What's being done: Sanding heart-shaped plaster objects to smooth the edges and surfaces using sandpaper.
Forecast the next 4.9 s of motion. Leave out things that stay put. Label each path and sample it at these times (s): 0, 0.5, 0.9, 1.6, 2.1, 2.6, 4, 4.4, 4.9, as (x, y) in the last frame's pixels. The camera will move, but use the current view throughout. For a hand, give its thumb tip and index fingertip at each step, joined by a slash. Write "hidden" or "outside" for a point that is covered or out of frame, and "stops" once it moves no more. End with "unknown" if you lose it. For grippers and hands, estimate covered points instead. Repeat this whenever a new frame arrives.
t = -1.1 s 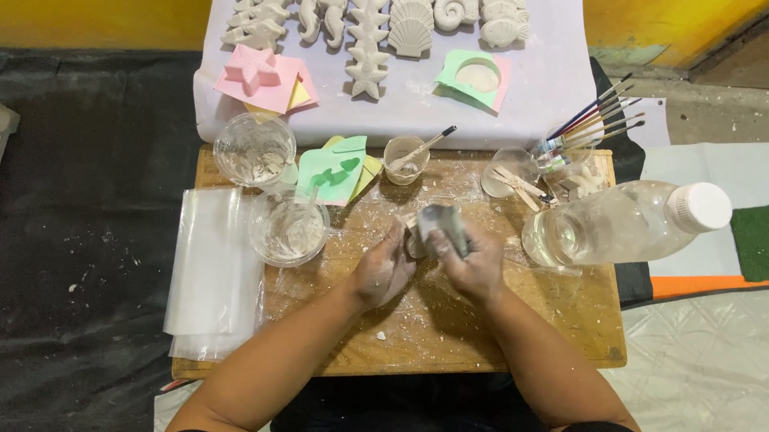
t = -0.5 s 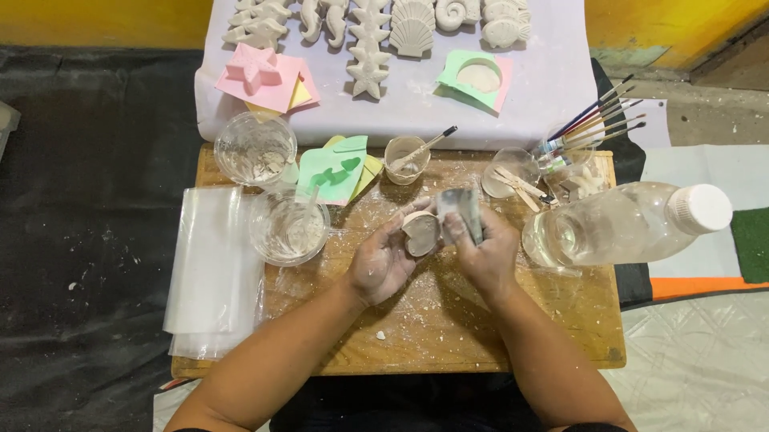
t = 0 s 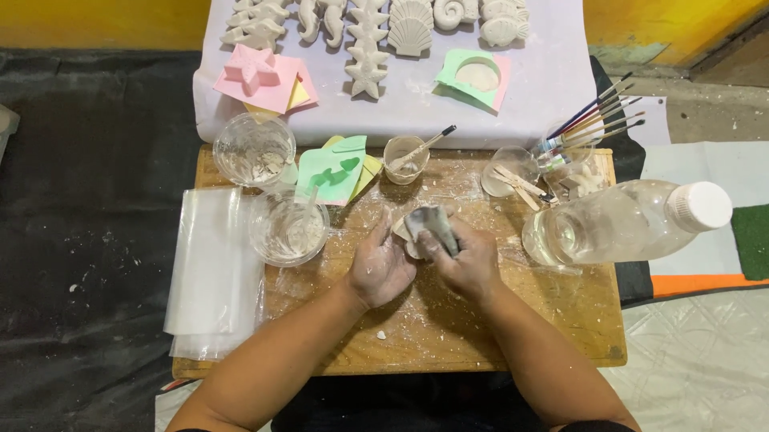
heart-shaped plaster piece: (408, 235) (422, 229) (418, 228) (417, 235) (422, 229) (415, 233) (417, 227) (414, 224) (412, 223)
folded gray sandpaper: (433, 228) (462, 207) (454, 218) (444, 226) (462, 214) (441, 231) (455, 211) (461, 211) (453, 212)
left hand: (389, 211)/(441, 214) (401, 225)/(429, 219) (398, 219)/(434, 213) (409, 239)/(435, 221) (411, 246)/(431, 224) (410, 251)/(430, 231) (394, 225)/(427, 215) (389, 220)/(423, 210) (384, 215)/(420, 209)
right hand: (422, 238)/(438, 252) (454, 212)/(461, 232) (444, 217)/(458, 242) (432, 230)/(435, 246) (456, 213)/(452, 233) (428, 231)/(433, 254) (446, 217)/(458, 240) (454, 214)/(462, 231) (446, 218)/(454, 232)

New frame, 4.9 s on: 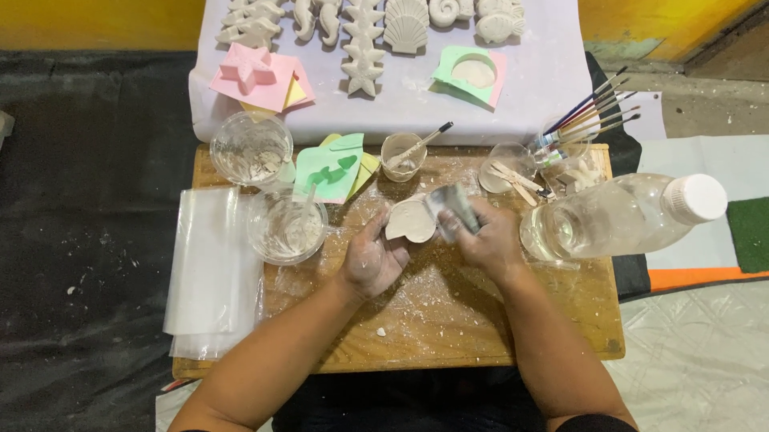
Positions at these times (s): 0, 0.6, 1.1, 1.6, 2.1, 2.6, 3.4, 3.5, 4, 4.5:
heart-shaped plaster piece: (411, 221) (403, 215) (425, 233) (435, 244) (432, 238) (418, 232) (397, 216) (401, 217) (404, 220) (409, 220)
folded gray sandpaper: (452, 210) (463, 204) (440, 195) stops
left hand: (384, 213)/(419, 207) (369, 199)/(416, 187) (423, 245)/(443, 203) (438, 256)/(450, 210) (426, 247)/(443, 203) (406, 231)/(443, 216) (371, 198)/(414, 182) (375, 200)/(419, 186) (381, 202)/(423, 191) (386, 205)/(427, 191)
right hand: (445, 216)/(453, 229) (436, 227)/(466, 230) (430, 260)/(449, 187) (443, 233)/(457, 184) (456, 207)/(460, 190) (421, 260)/(423, 208) (453, 221)/(449, 218) (452, 221)/(453, 230) (436, 225)/(448, 186) (485, 181)/(501, 162)

